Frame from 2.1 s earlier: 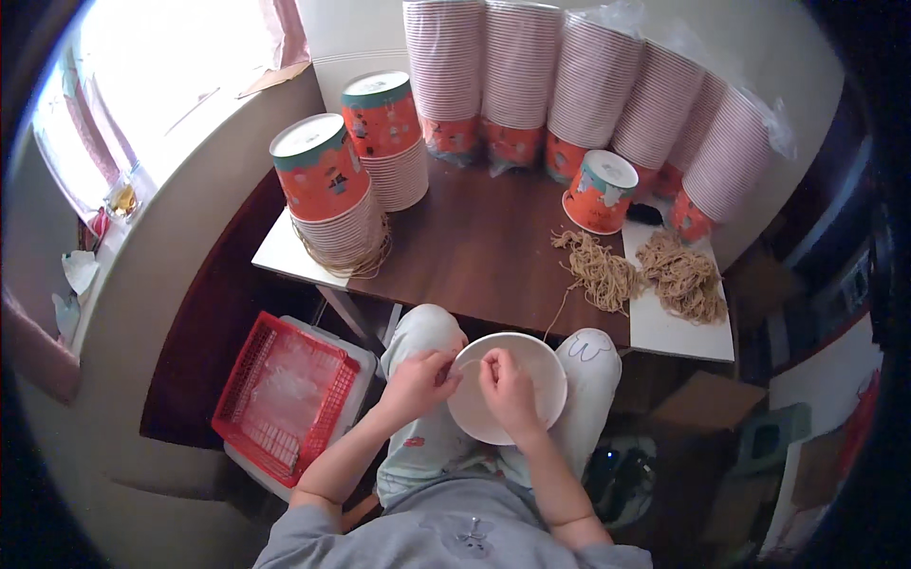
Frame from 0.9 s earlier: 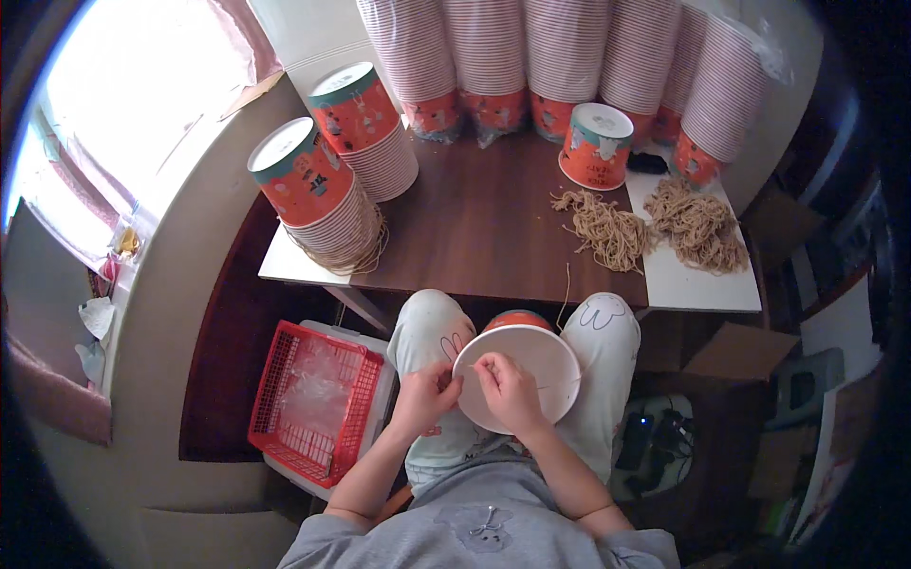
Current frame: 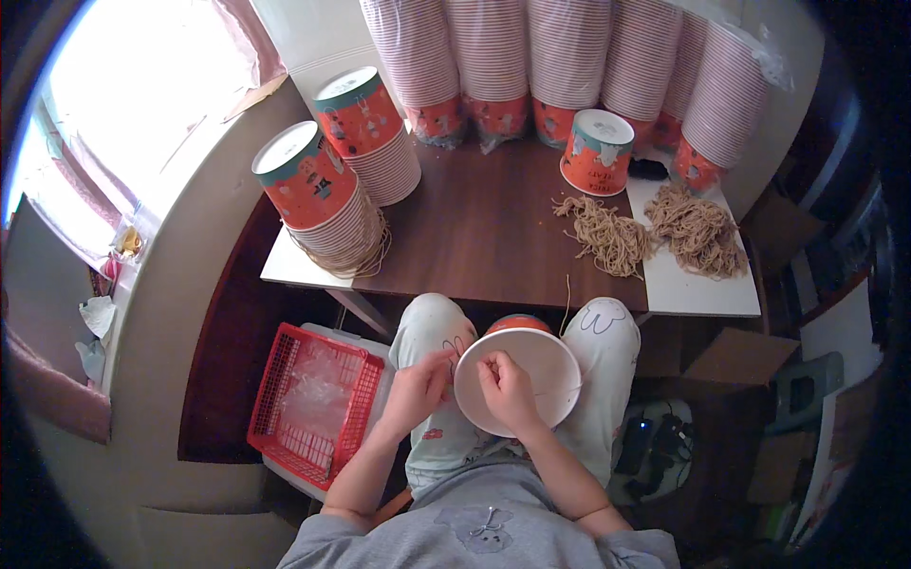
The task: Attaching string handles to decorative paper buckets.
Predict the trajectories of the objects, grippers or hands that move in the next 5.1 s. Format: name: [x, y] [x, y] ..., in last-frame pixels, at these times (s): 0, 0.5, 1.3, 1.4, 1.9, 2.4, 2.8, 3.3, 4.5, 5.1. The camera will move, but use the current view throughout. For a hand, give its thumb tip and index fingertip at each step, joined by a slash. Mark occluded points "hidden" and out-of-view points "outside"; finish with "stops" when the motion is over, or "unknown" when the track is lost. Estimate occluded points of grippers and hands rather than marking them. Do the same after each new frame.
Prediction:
left hand: [444, 369]/[451, 355] [450, 371]/[454, 361] [474, 381]/[481, 369] [475, 379]/[481, 367] [462, 374]/[464, 369] [456, 371]/[452, 367] [466, 374]/[461, 360] [453, 386]/[451, 370] [457, 381]/[459, 367] [446, 375]/[445, 364]
right hand: [479, 365]/[484, 365] [477, 368]/[482, 363] [504, 380]/[495, 381] [504, 382]/[491, 379] [487, 380]/[481, 372] [457, 400]/[460, 392] [470, 379]/[471, 369] stops

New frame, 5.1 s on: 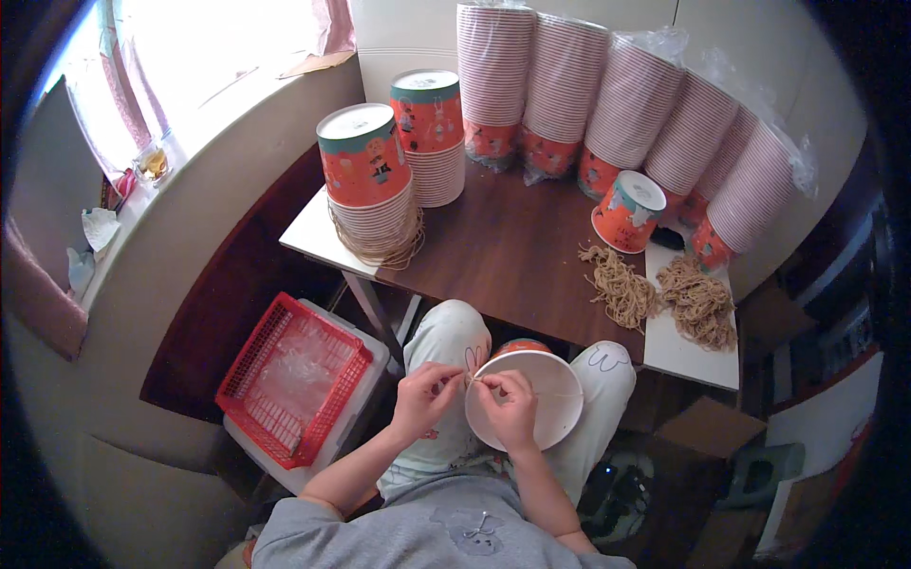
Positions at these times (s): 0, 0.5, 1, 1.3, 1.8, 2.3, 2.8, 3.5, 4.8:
piece of tan twine: [474, 378] [479, 376] [476, 382] [480, 385] [476, 385] [482, 387] [485, 387] [483, 387] [484, 420]
left hand: [457, 380]/[459, 369] [468, 388]/[472, 375] [468, 389]/[466, 381] [471, 389]/[474, 389] [473, 387]/[475, 388] [471, 390]/[479, 386] [479, 393]/[475, 387] [475, 392]/[475, 386] [459, 395]/[462, 392]
right hand: [478, 384]/[484, 382] [480, 386]/[485, 382] [480, 387]/[484, 384] [490, 387]/[501, 368] [479, 402]/[484, 380] [486, 389]/[490, 385] [489, 388]/[493, 383] [489, 389]/[491, 384] [484, 429]/[491, 421]

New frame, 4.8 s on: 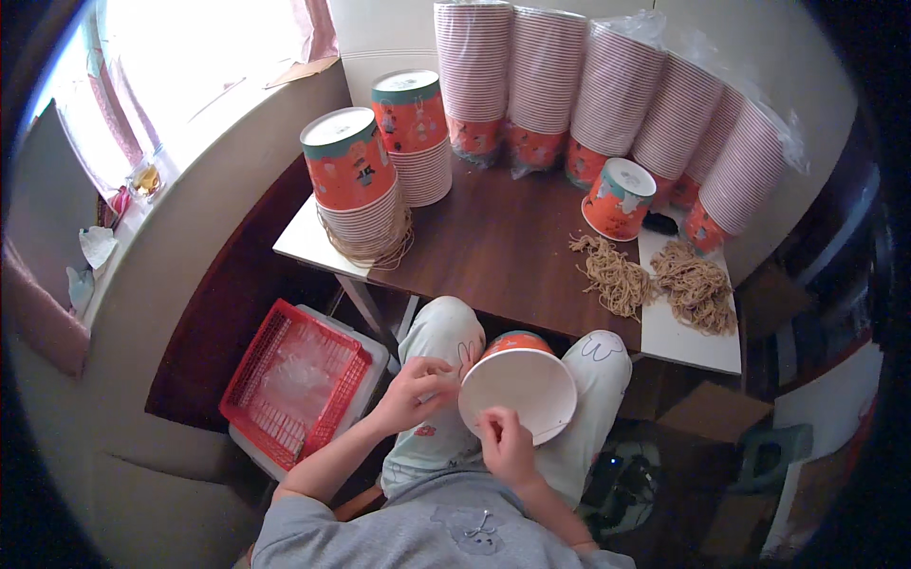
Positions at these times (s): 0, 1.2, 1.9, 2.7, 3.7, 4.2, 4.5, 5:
orange paper bucket with white interior: [518, 388] [515, 388] [517, 379] [507, 413] [516, 412] stops
piece of tan twine: [478, 414] [481, 455] [552, 481] [537, 395] [484, 429] [483, 416] [472, 406] [477, 394]
left hand: [452, 390]/[454, 387] [460, 418]/[456, 422] [565, 418]/[572, 407] [467, 434]/[464, 387] [474, 404]/[483, 408] [475, 420]/[486, 414] [460, 411]/[467, 405] [458, 398]/[462, 391]
right hand: [479, 423]/[485, 415] [418, 515]/[418, 515] [651, 533]/[635, 546] [524, 387]/[524, 384] [487, 448]/[497, 452] [485, 422]/[487, 407] [473, 413]/[468, 407] [479, 397]/[482, 393]

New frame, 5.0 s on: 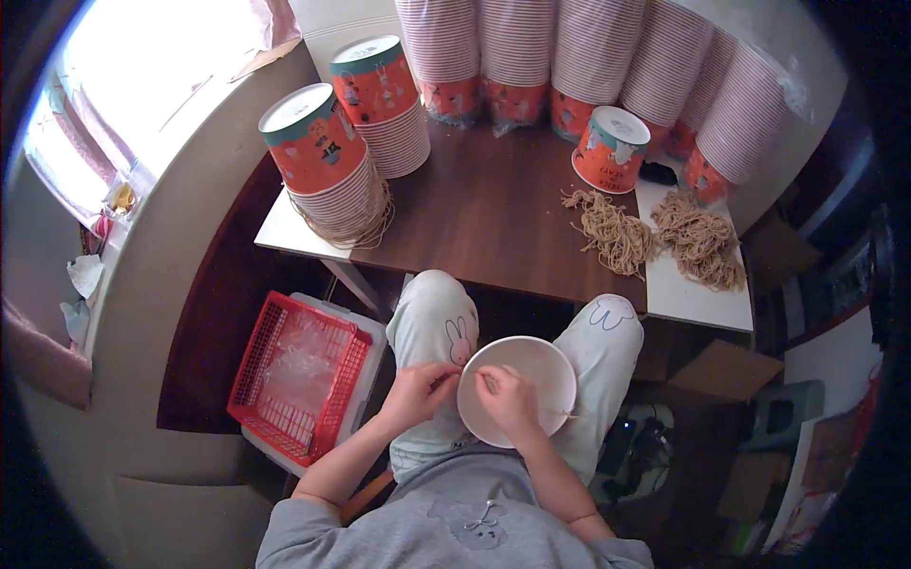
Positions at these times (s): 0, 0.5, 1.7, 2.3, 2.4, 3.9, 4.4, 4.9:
left hand: [455, 380]/[459, 372] [456, 380]/[461, 369] [468, 370]/[480, 357] [467, 372]/[473, 376] [465, 370]/[470, 374] [454, 399]/[455, 386] [459, 388]/[460, 380] [460, 377]/[460, 369]

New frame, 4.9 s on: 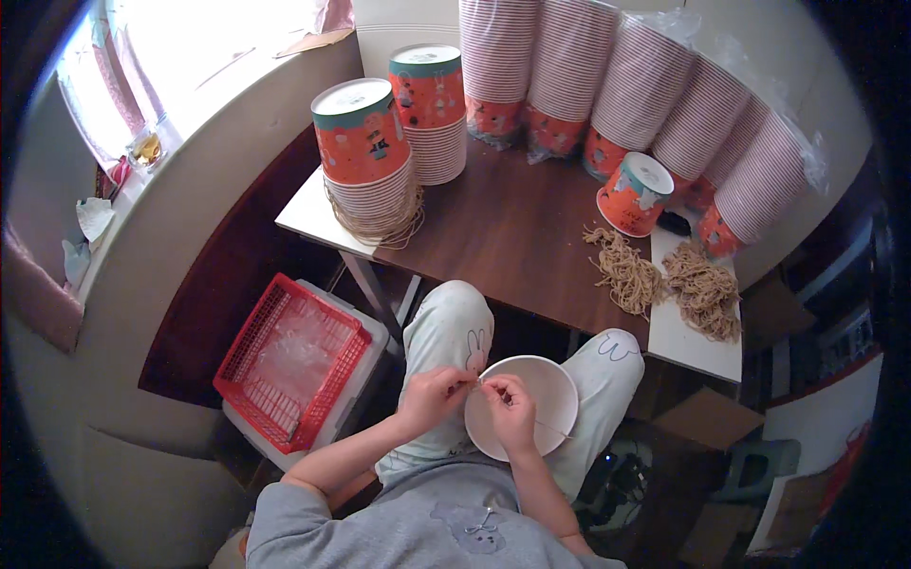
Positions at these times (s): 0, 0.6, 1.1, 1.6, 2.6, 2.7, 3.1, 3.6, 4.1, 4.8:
piece of tan twine: [480, 381] [481, 383] [480, 390] [487, 395] stops

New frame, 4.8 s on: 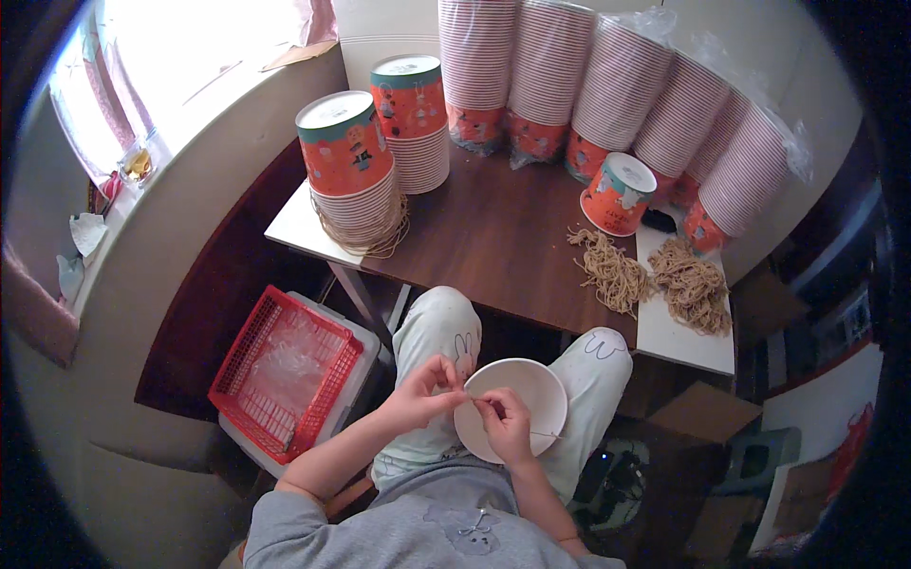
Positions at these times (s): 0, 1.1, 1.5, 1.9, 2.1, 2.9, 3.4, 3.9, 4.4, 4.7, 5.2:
piece of tan twine: [475, 398] [477, 409] [479, 409] [478, 413] [476, 425] [458, 462] [455, 465] stops
left hand: [463, 398]/[450, 384] [469, 410]/[468, 402] [469, 409]/[468, 401] [466, 406]/[464, 399] [462, 416]/[456, 412] [453, 468]/[454, 470] [449, 465]/[454, 470] [457, 481]/[458, 480] [454, 465]/[457, 467] [460, 483]/[458, 482] [453, 475]/[456, 478]
right hand: [475, 402]/[481, 398] [479, 412]/[486, 408] [480, 410]/[485, 408] [483, 418]/[486, 415] [478, 433]/[481, 429] [462, 485]/[460, 480] [458, 480]/[464, 480] [459, 489]/[469, 491] [450, 494]/[466, 498] [457, 495]/[470, 499] [462, 494]/[471, 499]

